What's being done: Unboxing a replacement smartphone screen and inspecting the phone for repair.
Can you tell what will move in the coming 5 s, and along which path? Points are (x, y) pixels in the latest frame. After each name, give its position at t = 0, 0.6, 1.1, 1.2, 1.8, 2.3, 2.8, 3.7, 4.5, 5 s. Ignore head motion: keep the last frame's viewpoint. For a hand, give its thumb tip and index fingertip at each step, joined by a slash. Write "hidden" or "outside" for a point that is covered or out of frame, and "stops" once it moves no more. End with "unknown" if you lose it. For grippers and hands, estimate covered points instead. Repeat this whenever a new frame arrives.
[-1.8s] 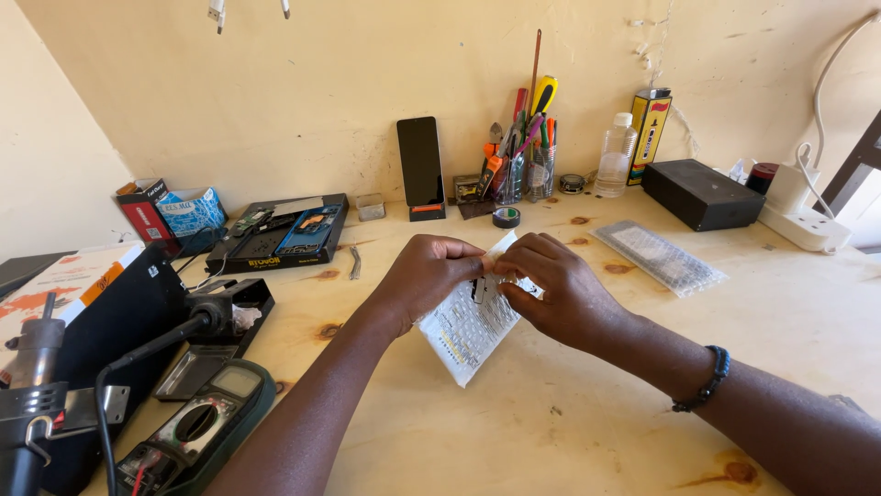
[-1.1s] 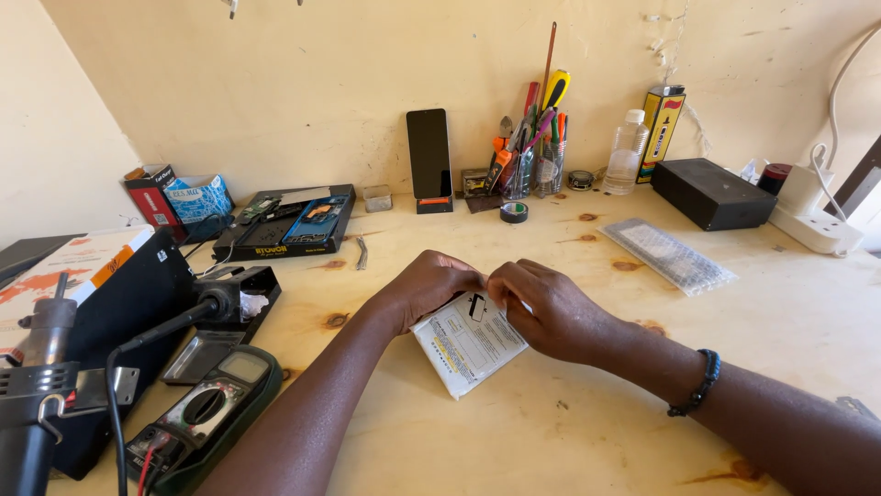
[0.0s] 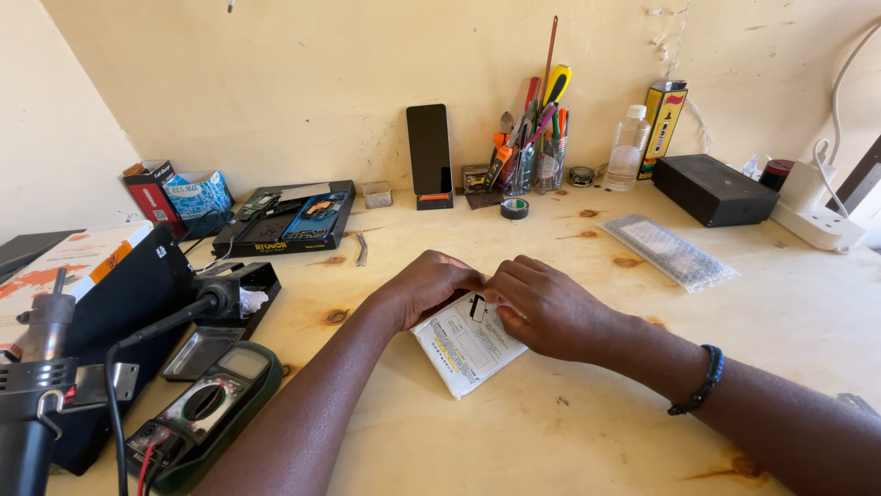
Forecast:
white padded Crown screen pouch: (471, 336) (482, 335) (488, 336) (487, 334) (490, 329) (500, 325) (484, 274) (492, 268) (496, 274) (507, 278)
left hand: (495, 291)/(494, 295) (500, 293)/(506, 285) (474, 370)/(491, 307) (469, 366)/(493, 308) (461, 357)/(505, 285) (496, 372)/(513, 294) (504, 260)/(511, 243) (491, 235)/(529, 247) (502, 226)/(526, 243) (515, 236)/(527, 248)
right hand: (502, 306)/(496, 304) (515, 305)/(508, 313) (514, 317)/(509, 328) (515, 317)/(509, 327) (525, 312)/(521, 323) (540, 282)/(530, 283) (559, 237)/(543, 229) (562, 233)/(551, 215) (520, 262)/(520, 250) (525, 257)/(526, 259)

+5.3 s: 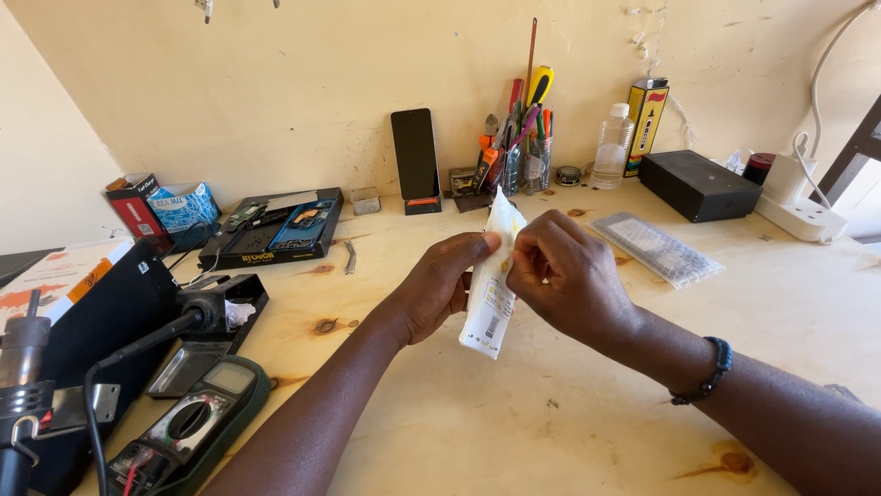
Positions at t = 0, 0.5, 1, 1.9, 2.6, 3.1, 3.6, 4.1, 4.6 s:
white padded Crown screen pouch: (493, 278) (480, 282) (478, 285) (465, 271) (462, 268) (463, 268) (465, 260) (467, 258) (479, 260)
left hand: (496, 235)/(510, 246) (491, 235)/(518, 259) (485, 248)/(517, 266) (469, 224)/(502, 247) (469, 222)/(500, 248) (469, 225)/(498, 247) (468, 222)/(485, 237) (473, 224)/(483, 235) (493, 230)/(490, 237)
right hand: (519, 249)/(523, 257) (581, 202)/(579, 202) (566, 226)/(552, 228) (546, 241)/(528, 243) (533, 227)/(531, 240) (536, 241)/(528, 237) (541, 242)/(522, 243) (529, 255)/(517, 255) (519, 243)/(508, 236)

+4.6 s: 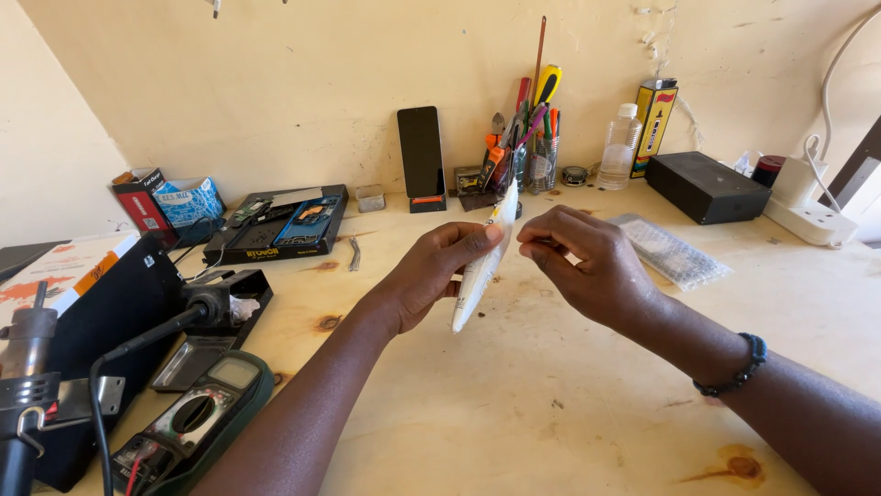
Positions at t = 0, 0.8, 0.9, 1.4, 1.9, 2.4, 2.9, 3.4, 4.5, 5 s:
white padded Crown screen pouch: (486, 259) (488, 273) (487, 270) (484, 272) (480, 283) (465, 286) (467, 279) (464, 276) (472, 265) (479, 270)
thin metal cutting tool: hidden hidden hidden hidden hidden hidden hidden (512, 129) (531, 220) (515, 237)
left hand: (502, 229)/(498, 236) (510, 231)/(509, 254) (509, 228)/(511, 253) (488, 220)/(516, 249) (486, 226)/(518, 259) (467, 238)/(495, 267) (451, 231)/(494, 252) (444, 228)/(494, 250) (495, 254)/(498, 239) (500, 254)/(506, 243)
right hand: (528, 243)/(516, 235) (516, 263)/(506, 259) (521, 258)/(511, 258) (549, 222)/(528, 226) (523, 232)/(536, 240) (561, 233)/(540, 230) (543, 163)/(522, 165) (522, 115)/(517, 122) (538, 229)/(532, 227) (520, 240)/(512, 233)

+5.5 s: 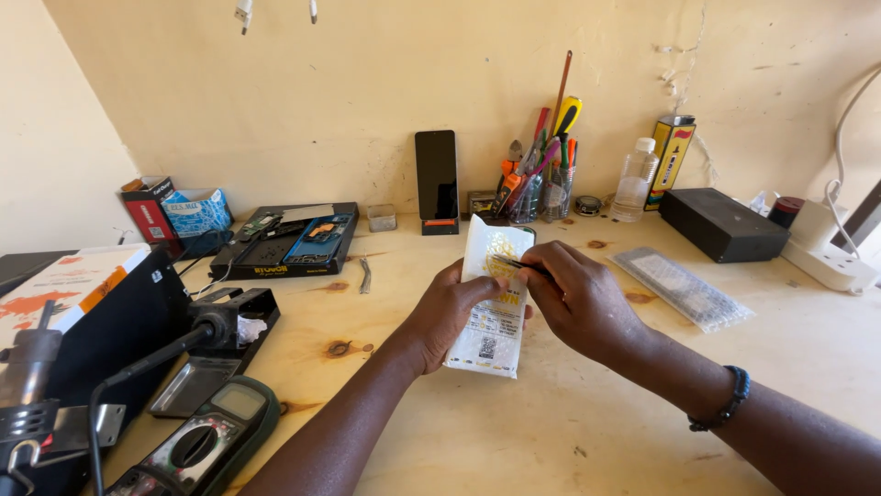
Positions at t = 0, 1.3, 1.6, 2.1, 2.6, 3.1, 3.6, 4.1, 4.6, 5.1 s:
white padded Crown screen pouch: (491, 299) (491, 300) (489, 302) (487, 308) (492, 324) (491, 320) (494, 326) (490, 333) stops
thin metal cutting tool: (523, 266) (524, 265) (524, 264) (528, 273) (499, 297) (514, 281) (507, 286) (505, 289) (510, 285) (509, 294)
left hand: (514, 280)/(519, 268) (513, 281)/(520, 269) (514, 285)/(524, 272) (500, 265)/(525, 275) (489, 247)/(513, 272) (481, 238)/(508, 265) (487, 248)/(511, 273) (491, 254)/(514, 278) (491, 259)/(512, 284) (492, 257)/(521, 286)
right hand: (527, 267)/(521, 260) (527, 267)/(523, 262) (527, 266)/(521, 262) (525, 272)/(524, 265) (499, 297)/(496, 298) (518, 280)/(521, 288) (505, 286)/(507, 287) (504, 289)/(504, 288) (513, 291)/(507, 295) (505, 291)/(508, 290)

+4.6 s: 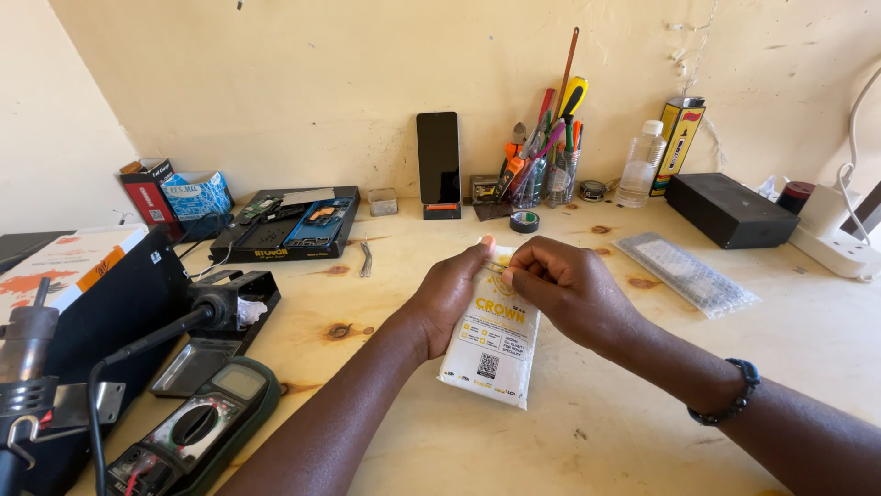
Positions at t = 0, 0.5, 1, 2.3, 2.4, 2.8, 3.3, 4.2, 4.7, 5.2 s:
white padded Crown screen pouch: (494, 324) (497, 324) (497, 334) (494, 326) (491, 324) (491, 326) (485, 310) (492, 317) (493, 320) (511, 313)
left hand: (495, 244)/(516, 270) (495, 243)/(524, 272) (498, 252)/(520, 282) (485, 244)/(508, 272) (483, 242)/(506, 271) (485, 244)/(514, 273) (468, 228)/(500, 254) (483, 234)/(510, 262) (483, 238)/(511, 265) (497, 227)/(527, 253)
right hand: (517, 277)/(510, 281) (508, 277)/(512, 276) (510, 285)/(506, 291) (515, 282)/(493, 260) (510, 285)/(485, 262) (492, 283)/(483, 286) (520, 278)/(512, 271) (517, 255)/(502, 244) (489, 281)/(485, 259) (521, 236)/(519, 234)

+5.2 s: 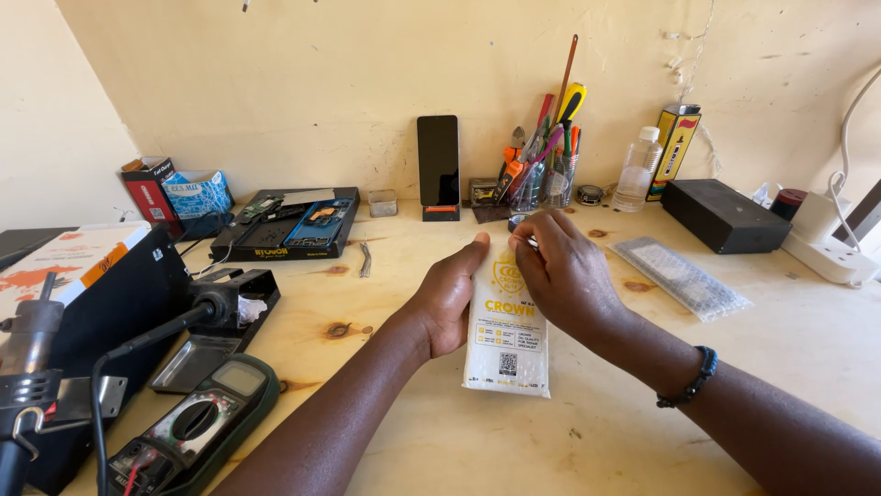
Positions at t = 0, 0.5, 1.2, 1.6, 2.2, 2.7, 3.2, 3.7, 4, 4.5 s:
white padded Crown screen pouch: (508, 317) (511, 322) (470, 258) (464, 278) (454, 273) (454, 276) (489, 286) (483, 268) (479, 243) (480, 227)
thin metal cutting tool: hidden hidden (523, 226) (540, 212) (553, 208) (551, 209) (548, 204) (538, 165) (556, 214) (586, 210)
left hand: (495, 232)/(524, 258) (507, 237)/(533, 265) (522, 261)/(446, 190) (494, 252)/(473, 199) (500, 262)/(471, 204) (482, 243)/(465, 196) (468, 215)/(483, 207) (459, 221)/(468, 208) (442, 216)/(450, 201) (432, 219)/(434, 206)
right hand: (518, 240)/(516, 239) (546, 213)/(548, 214) (489, 179)/(487, 184) (511, 169)/(507, 172) (519, 163)/(511, 165) (518, 167)/(510, 165) (510, 164)/(502, 165) (516, 170)/(506, 171) (523, 173)/(517, 178) (565, 174)/(561, 175)

